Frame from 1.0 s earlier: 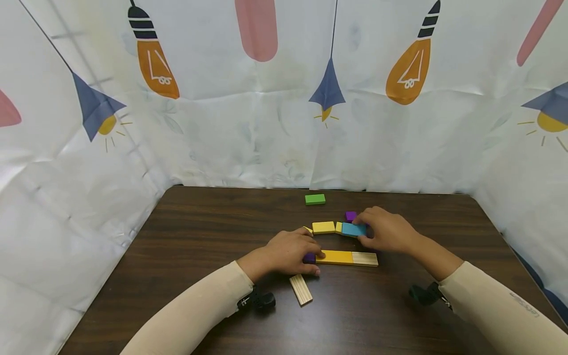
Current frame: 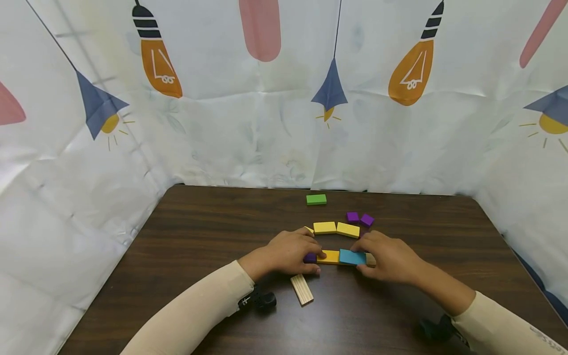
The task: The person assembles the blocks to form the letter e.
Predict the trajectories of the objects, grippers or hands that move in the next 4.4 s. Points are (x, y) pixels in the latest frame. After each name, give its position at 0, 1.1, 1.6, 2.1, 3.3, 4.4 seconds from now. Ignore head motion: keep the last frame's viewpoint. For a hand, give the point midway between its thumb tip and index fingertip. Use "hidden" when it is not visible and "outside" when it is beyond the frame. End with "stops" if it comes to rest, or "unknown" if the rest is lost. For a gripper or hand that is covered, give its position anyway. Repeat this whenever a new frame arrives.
blue rectangular block: (352, 257) (342, 282) (336, 292) (332, 300) (325, 312) (324, 313)
right hand: (344, 263) (333, 289) (326, 298) (322, 307) (314, 322) (321, 239)

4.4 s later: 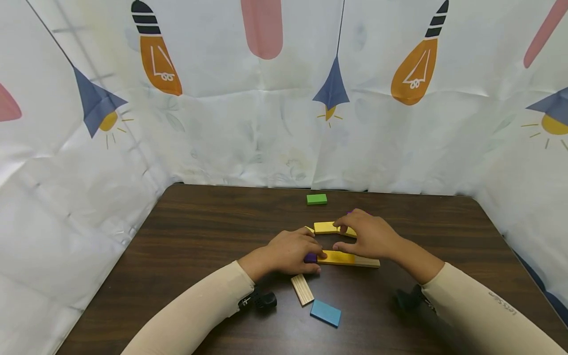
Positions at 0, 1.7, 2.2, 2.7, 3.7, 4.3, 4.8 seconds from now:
green rectangular block: (317, 199) (317, 199) (317, 200) (318, 201) (338, 215) (346, 229) (352, 241)
right hand: (323, 240) (308, 201) unknown

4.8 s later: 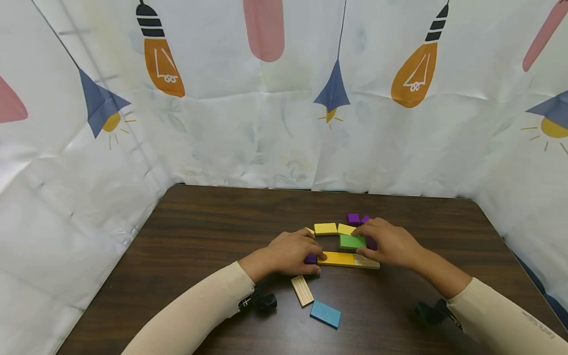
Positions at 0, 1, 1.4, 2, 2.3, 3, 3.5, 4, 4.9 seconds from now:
green rectangular block: (352, 242) (361, 266) (362, 277) (362, 289) (360, 294) (360, 306) (359, 312) (359, 317) (358, 319)
right hand: (344, 247) (353, 272) (354, 283) (354, 293) (352, 299) (351, 312) (350, 319) (350, 325) (350, 317)

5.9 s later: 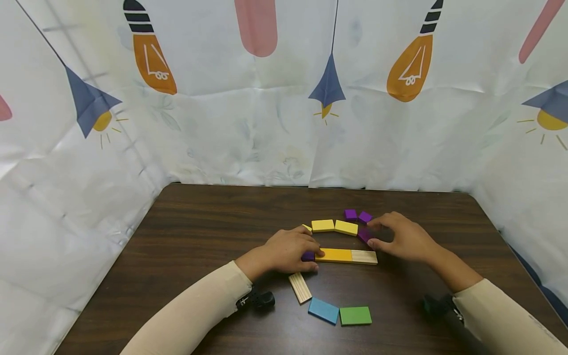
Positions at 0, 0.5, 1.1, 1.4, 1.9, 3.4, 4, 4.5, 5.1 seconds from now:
small purple square block: (365, 217) (365, 217) (365, 217) (365, 216) (369, 218) (380, 257) (381, 274) (380, 283) (378, 295)
right hand: (359, 238) (357, 223) (352, 218) (352, 220) (357, 221) (368, 262) (370, 279) (367, 288) (366, 300)

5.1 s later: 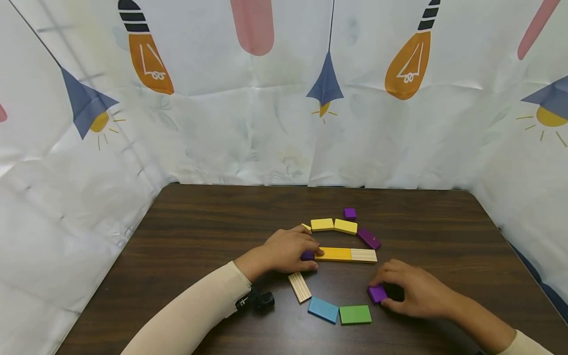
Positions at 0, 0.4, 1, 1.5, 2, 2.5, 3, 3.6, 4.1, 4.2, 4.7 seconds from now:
small purple square block: (377, 294) (378, 301) (377, 308) stops
right hand: (365, 299) (365, 307) (365, 314) (365, 316) (364, 290) (359, 247) (353, 224) (345, 214) stops

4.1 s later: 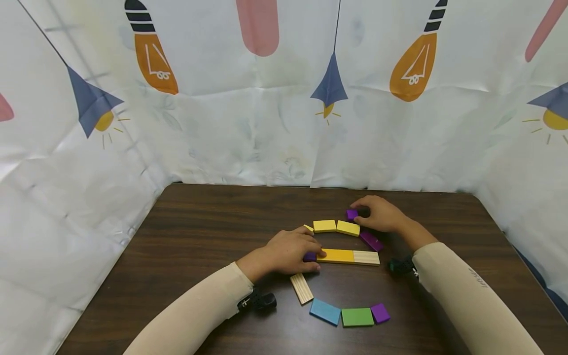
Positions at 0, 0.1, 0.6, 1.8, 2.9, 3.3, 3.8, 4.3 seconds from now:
small purple square block: (352, 214) (352, 214) (356, 213) (378, 236) (388, 260) (389, 269) (390, 279) (390, 287)
right hand: (341, 215) (341, 215) (345, 215) (367, 239) (377, 265) (378, 273) (378, 283) (379, 291)

